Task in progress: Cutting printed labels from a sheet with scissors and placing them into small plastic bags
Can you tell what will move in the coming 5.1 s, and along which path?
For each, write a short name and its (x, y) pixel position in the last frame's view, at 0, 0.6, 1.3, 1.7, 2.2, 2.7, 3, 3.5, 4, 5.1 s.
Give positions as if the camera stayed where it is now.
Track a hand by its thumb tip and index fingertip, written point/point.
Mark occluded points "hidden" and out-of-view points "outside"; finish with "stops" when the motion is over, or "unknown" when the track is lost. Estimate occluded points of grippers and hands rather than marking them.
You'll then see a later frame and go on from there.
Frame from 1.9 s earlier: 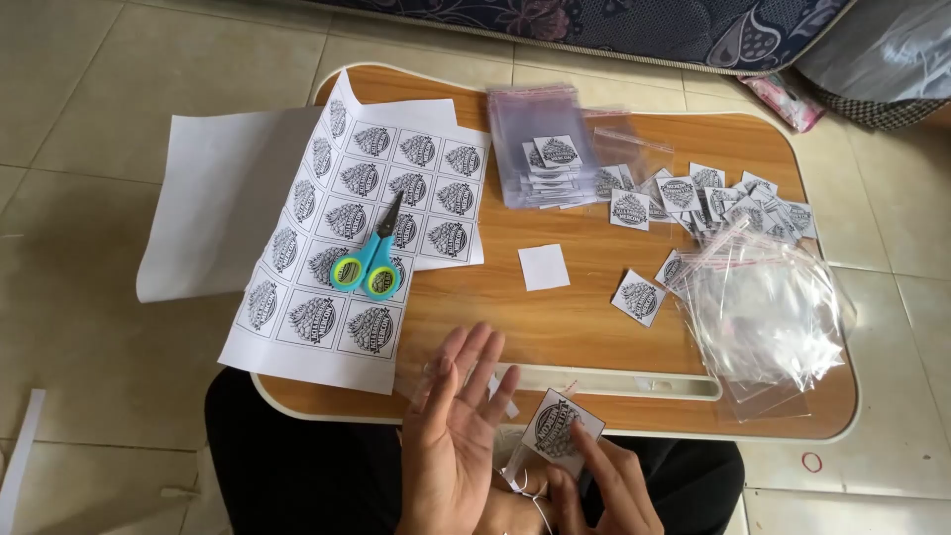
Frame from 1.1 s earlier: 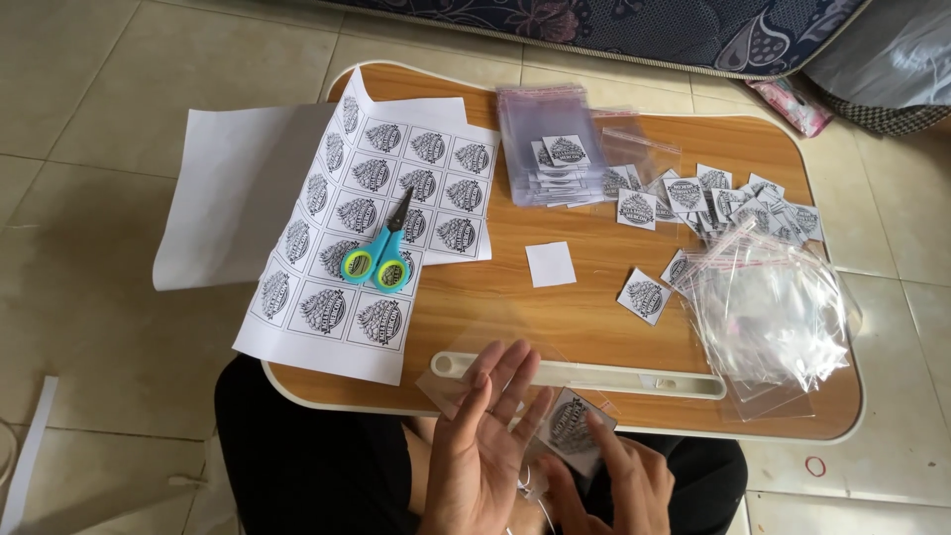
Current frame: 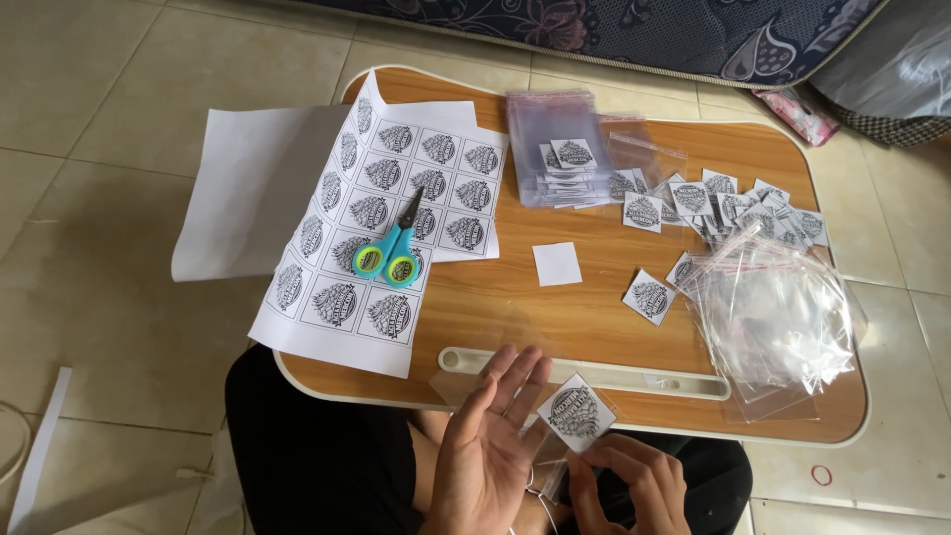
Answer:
cut square printed label: (576, 413) (554, 391) (522, 396) (518, 396) (522, 396) (528, 394) (527, 390) (534, 380) (524, 376) (611, 478)
small clear plastic bag: (520, 404) (520, 403) (514, 409) (513, 406) (516, 397) (527, 396) (533, 400) (551, 409) (547, 416) (585, 478)
left hand: (488, 384)/(510, 354) (481, 382)/(505, 350) (499, 393)/(505, 357) (491, 391)/(504, 359) (495, 389)/(512, 358) (513, 395)/(524, 362) (528, 402)/(557, 388) (544, 416)/(572, 405) (532, 410)/(557, 399) (482, 469)/(498, 478)
right hand: (571, 468)/(592, 463) (606, 471)/(592, 451) (592, 494)/(573, 451) (591, 484)/(578, 416) (580, 478)/(556, 430) (575, 486)/(550, 433) (577, 490)/(551, 433) (584, 486)/(553, 422) (583, 489)/(548, 429) (612, 464)/(609, 458)

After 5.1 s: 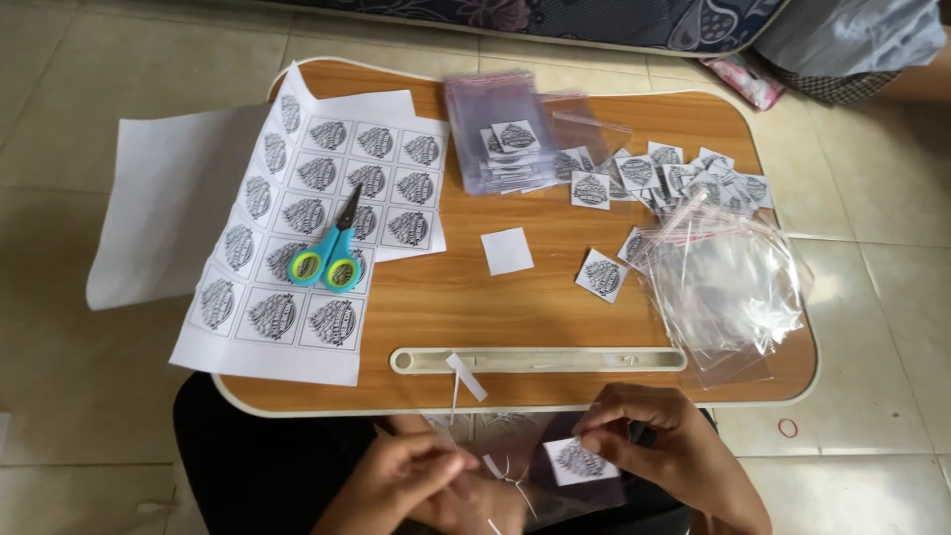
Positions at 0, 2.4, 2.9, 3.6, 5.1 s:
cut square printed label: (580, 461) (536, 141) stops
small clear plastic bag: (553, 464) (518, 127) stops
sheet of printed labels: (312, 226) (312, 226) (312, 226) (306, 240) (462, 324)
teal-handled scissors: (334, 244) (334, 244) (334, 244) (342, 264) (586, 407)
left hand: (455, 464)/(473, 471) (394, 456)/(413, 452) (275, 376)/(199, 342) (230, 353)/(243, 360) (398, 463)/(391, 417)
right hand: (582, 446)/(579, 441) (589, 155)/(600, 129) (426, 305)/(406, 273) (388, 330)/(356, 299) (580, 435)/(603, 397)

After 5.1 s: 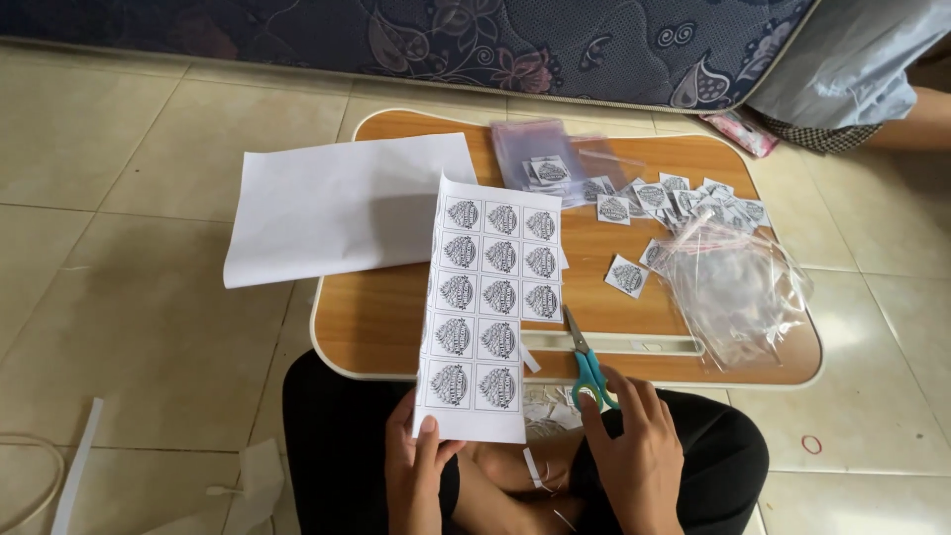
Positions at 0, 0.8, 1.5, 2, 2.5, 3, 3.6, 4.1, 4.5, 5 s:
sheet of printed labels: (486, 305) (502, 311) (496, 298) (485, 297) (490, 303) (492, 301) (459, 305) (433, 441) (455, 423) (447, 379)
teal-handled scissors: (587, 364) (591, 370) (595, 370) (599, 429) (520, 457) (521, 451) (603, 461) (687, 438) (683, 440) (677, 448)
left hand: (431, 424)/(423, 395) (482, 432)/(503, 434) (495, 411)/(505, 408) (463, 405)/(479, 402) (452, 419)/(460, 406) (459, 416)/(485, 416) (357, 448)/(355, 421) (458, 500)/(483, 482) unknown
right hand: (585, 401)/(604, 369) (591, 402)/(614, 373) (592, 412)/(612, 369) (576, 473)/(587, 426) (508, 516)/(497, 456) (513, 503)/(496, 449) (598, 481)/(560, 437) (628, 443)/(659, 398) (623, 437)/(657, 404) (614, 442)/(652, 409)

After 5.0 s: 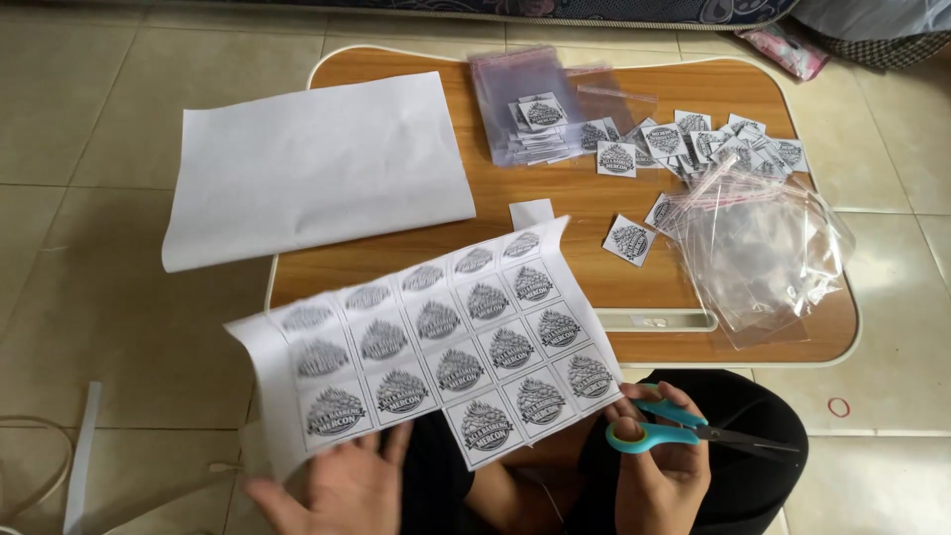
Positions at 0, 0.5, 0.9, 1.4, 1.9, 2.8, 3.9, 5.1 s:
sheet of printed labels: (438, 357) (458, 349) (471, 316) (483, 319) (493, 326) (486, 325) stops
teal-handled scissors: (692, 431) (674, 473) (677, 452) (565, 492) (540, 473) (533, 459) stops
left hand: (260, 480)/(311, 385) (490, 438)/(497, 413) (500, 397)/(503, 393) (517, 407)/(517, 393) (514, 411)/(515, 401) (519, 416)/(517, 411) (518, 421)/(517, 415) (516, 418)/(516, 428)
right hand: (621, 425)/(665, 386) (610, 446)/(669, 424) (612, 437)/(669, 405) (555, 533)/(539, 479) (534, 522)/(518, 473) (522, 501)/(510, 458) stops

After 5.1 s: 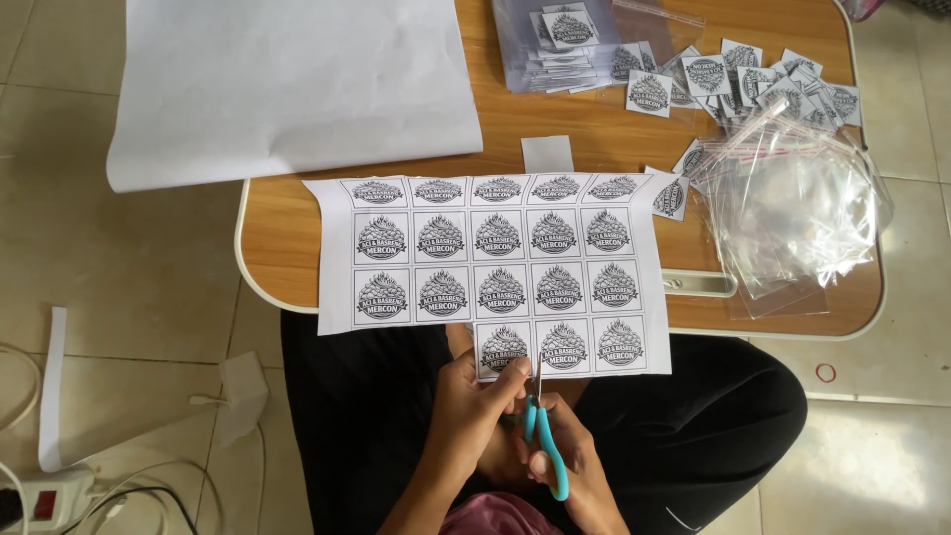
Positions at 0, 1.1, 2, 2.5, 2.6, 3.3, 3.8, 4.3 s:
sheet of printed labels: (496, 272) (498, 273) (495, 275) (509, 285) (507, 286) (508, 286) (510, 289) (519, 294)
left hand: (525, 369)/(523, 378) (526, 368)/(526, 378) (518, 348)/(519, 359) (535, 358)/(530, 368) (535, 358)/(529, 369) (536, 357)/(528, 370) (538, 363)/(530, 376) (542, 367)/(532, 380)

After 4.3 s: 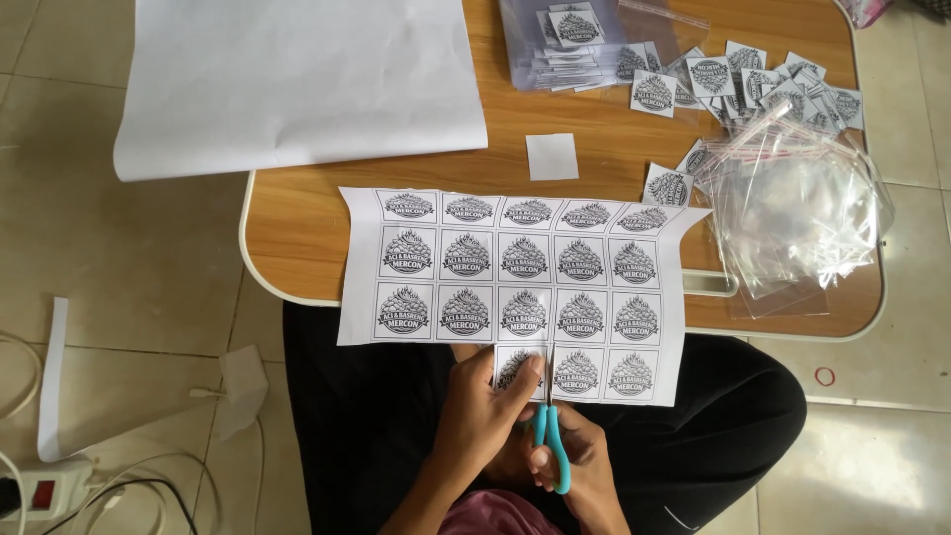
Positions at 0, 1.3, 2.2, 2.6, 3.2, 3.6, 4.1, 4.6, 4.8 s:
sheet of printed labels: (520, 293) (519, 292) (539, 286) (509, 262) (467, 249) (462, 250) (467, 261) stops
teal-handled scissors: (547, 409) (546, 407) (557, 406) (541, 423) (556, 423) (565, 421) (557, 415) stops
left hand: (542, 366)/(532, 379) (540, 367)/(528, 384) (520, 357)/(520, 360) (509, 338)/(507, 329) (453, 369)/(473, 370) (546, 351)/(551, 361) (548, 368)/(551, 377) stops
right hand: (528, 448)/(521, 415) (522, 447)/(521, 415) (543, 444)/(525, 412) (514, 470)/(510, 424) (530, 467)/(523, 426) (545, 457)/(530, 426) stops

